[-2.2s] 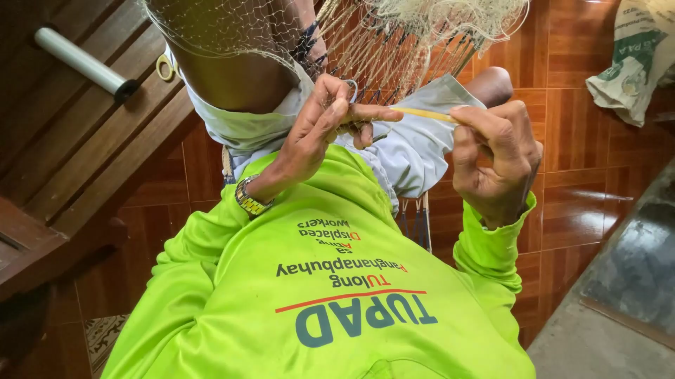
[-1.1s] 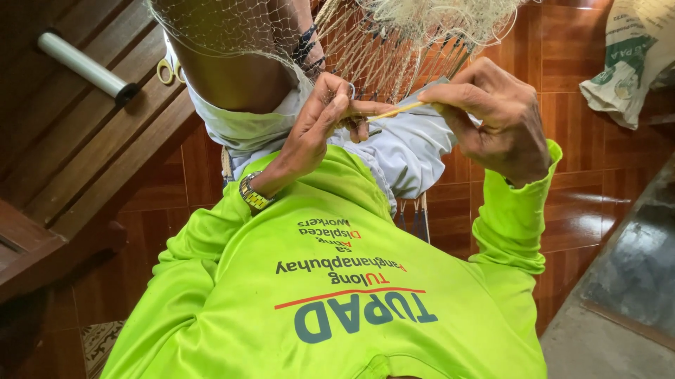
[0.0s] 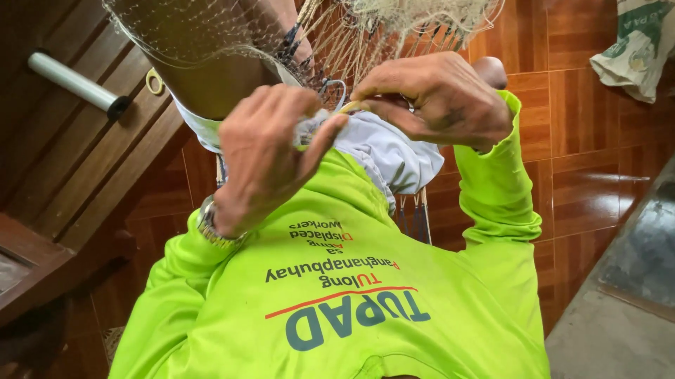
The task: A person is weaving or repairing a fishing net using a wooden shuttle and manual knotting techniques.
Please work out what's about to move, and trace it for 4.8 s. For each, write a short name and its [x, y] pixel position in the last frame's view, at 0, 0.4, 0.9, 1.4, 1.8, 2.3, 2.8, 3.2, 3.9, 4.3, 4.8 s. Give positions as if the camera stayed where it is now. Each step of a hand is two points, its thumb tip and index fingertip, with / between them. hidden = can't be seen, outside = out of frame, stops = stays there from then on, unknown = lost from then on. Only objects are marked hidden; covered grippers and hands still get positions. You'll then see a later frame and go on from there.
yellow wooden netting shuttle: [350, 107] [358, 86] [325, 104] [309, 155] [300, 124] [272, 115] [264, 112] [258, 110] [254, 111] [247, 112] [259, 163]
white nylon fishing net: [269, 37] [256, 36] [249, 40] stops
left hand: [346, 119]/[316, 111] [331, 94]/[335, 92] [299, 130]/[299, 96] [295, 156]/[317, 155] [352, 123]/[365, 116] [307, 103]/[321, 128] [300, 99]/[309, 122] [295, 95]/[303, 120] [288, 94]/[297, 120] [282, 93]/[291, 119] [275, 120]/[299, 99]
right hand: [362, 109]/[356, 100] [377, 106]/[369, 74] [400, 122]/[384, 119] [351, 140]/[337, 136] [359, 152]/[341, 161] [382, 141]/[365, 137] [396, 141]/[399, 139] [429, 141]/[422, 140] [457, 137]/[448, 139] [473, 136]/[464, 138] [479, 148]/[477, 145]

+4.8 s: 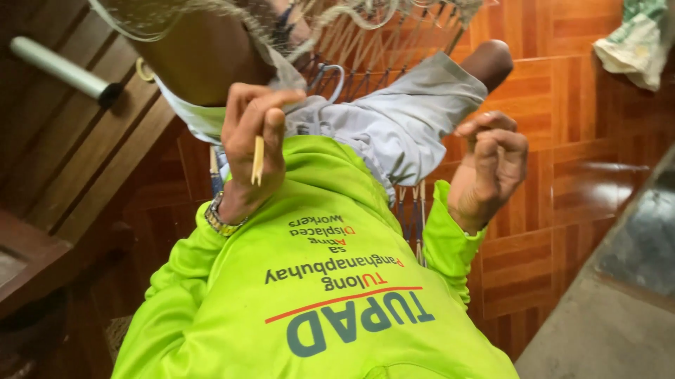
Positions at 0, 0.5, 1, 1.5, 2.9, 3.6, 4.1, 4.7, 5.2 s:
yellow wooden netting shuttle: [258, 156] [203, 122] [225, 112] [273, 169] [247, 158] [247, 165] [233, 135] [236, 139] [239, 140]
left hand: [275, 111]/[300, 88] [248, 94]/[260, 119] [289, 112]/[298, 99] [310, 130]/[315, 124] [287, 125]/[295, 126] [287, 129]/[290, 132] [299, 124]/[303, 142] [290, 124]/[297, 136] [289, 126]/[300, 142]
right hand: [487, 140]/[484, 136] [406, 147]/[408, 146] [352, 145]/[350, 150] [319, 121]/[320, 126] [292, 114]/[287, 112] [291, 105]/[288, 110] [297, 120]/[277, 109] [320, 115]/[309, 113] [308, 125]/[287, 110]

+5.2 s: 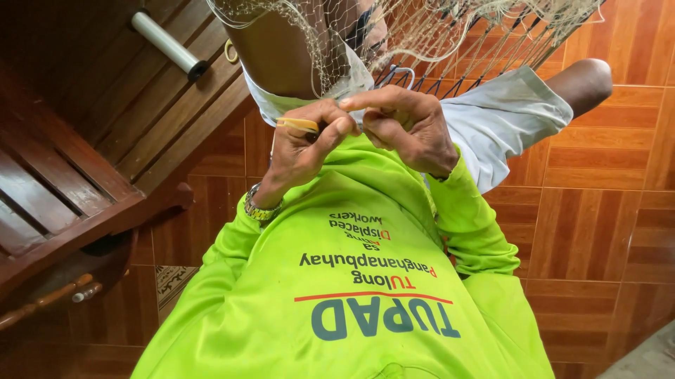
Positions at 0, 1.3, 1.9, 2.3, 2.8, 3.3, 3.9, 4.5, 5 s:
yellow wooden netting shuttle: [299, 124] [305, 124] [317, 141] [335, 167] [365, 144] [397, 118] [440, 132] [532, 154] [483, 101]
white nylon fishing net: [322, 26] [322, 26] [322, 26] [322, 26] [322, 26] [322, 26] [322, 26] [324, 9] [294, 31]
small gray-green gauge stick: hidden [353, 110] [377, 66] [393, 78] hidden hidden hidden hidden [364, 103]
left hand: [349, 118]/[356, 135] [338, 119]/[346, 91] [348, 136]/[362, 131] [351, 159]/[370, 161] [379, 141]/[375, 143] [373, 138]/[372, 143] [353, 100]/[363, 62] [357, 26]/[351, 31] [337, 81]/[349, 93]
right hand: [367, 120]/[349, 102] [367, 105]/[371, 107] [387, 69]/[390, 71] [410, 50]/[411, 57] [375, 170]/[351, 153] [381, 135]/[361, 121] [430, 121]/[431, 120] [523, 156]/[499, 143] [430, 107]/[413, 62]

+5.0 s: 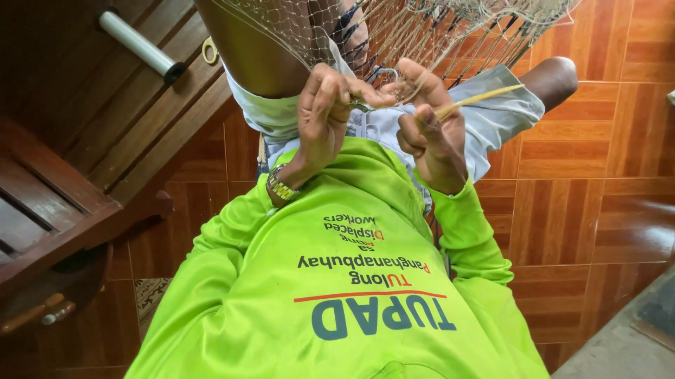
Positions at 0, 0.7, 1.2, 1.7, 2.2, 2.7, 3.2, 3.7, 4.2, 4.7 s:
yellow wooden netting shuttle: [472, 101] [467, 125] [459, 122] [445, 96] [492, 126] [597, 180] [458, 162] [511, 151] [434, 124] [380, 134]
white nylon fishing net: [311, 37] [303, 85] [250, 70] [242, 1] [231, 34] [221, 68] [272, 32] [273, 52] [226, 76] [191, 96]
small gray-green gauge stick: [359, 105] [341, 123] [335, 114] [348, 93] [326, 92] [319, 112] [324, 102] [325, 104] [317, 107] [312, 110]
left hand: [331, 84]/[343, 96] [328, 96]/[317, 99] [309, 77]/[317, 92] [317, 66]/[322, 78] [311, 91]/[299, 83] [310, 87]/[298, 94] [312, 78]/[308, 85] [310, 82]/[303, 88] [302, 80]/[296, 91] [296, 83]/[288, 94]
right hand: [423, 108]/[404, 65] [410, 110]/[407, 113] [401, 106]/[398, 111] [390, 88]/[386, 90] [484, 118]/[465, 113] [589, 187]/[554, 212] [443, 173]/[422, 183] [479, 153]/[464, 142] [456, 127]/[436, 110] [390, 136]/[387, 126]

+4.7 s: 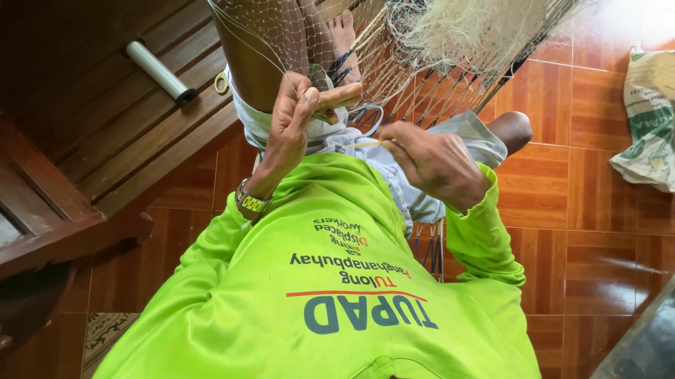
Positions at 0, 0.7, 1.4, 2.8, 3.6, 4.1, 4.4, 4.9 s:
yellow wooden netting shuttle: [378, 144] [369, 94] [384, 116] [353, 104] [354, 146] [416, 151] [385, 196] [359, 214]
white nylon fishing net: [280, 34] [281, 32] [278, 28] [281, 33] [282, 41] [286, 46] stops
left hand: [314, 91]/[305, 100] [313, 95]/[308, 99] [312, 87]/[310, 97] [301, 88]/[306, 95] [305, 92]/[310, 99] [307, 93]/[305, 99] [312, 92]/[301, 99] [337, 106]/[306, 96]
right hand: [386, 146]/[383, 139] [394, 96]/[382, 94] [401, 118]/[403, 119] [369, 97]/[364, 97] [342, 172]/[343, 157] [389, 153]/[388, 132] [380, 202]/[367, 190] [369, 206]/[353, 194]

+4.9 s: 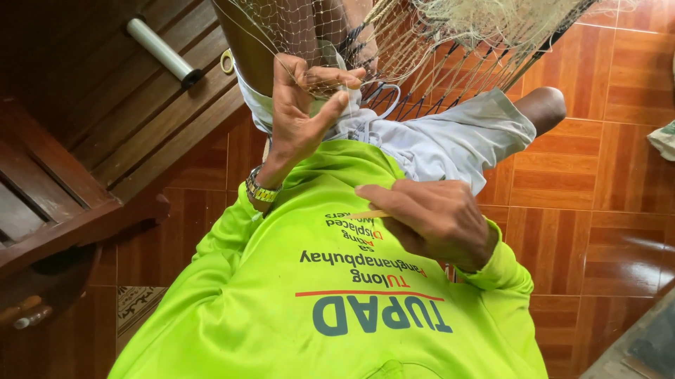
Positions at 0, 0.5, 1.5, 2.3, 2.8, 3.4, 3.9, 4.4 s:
yellow wooden netting shuttle: [369, 215] [370, 187] [356, 68] [348, 77] [379, 85] [523, 66] [393, 120] [441, 108]
left hand: [346, 93]/[312, 82] [302, 71]/[297, 77] [311, 68]/[301, 84] [314, 70]/[303, 84] [305, 70]/[309, 87] [305, 70]/[313, 91] [301, 65]/[326, 85] [300, 65]/[327, 82]
right hand: [380, 206]/[363, 193] [367, 168]/[363, 136] [373, 65]/[373, 64] [365, 72]/[359, 71] [370, 89]/[358, 73] [492, 63]/[469, 63] [393, 120]/[385, 122] [407, 110]/[403, 108]

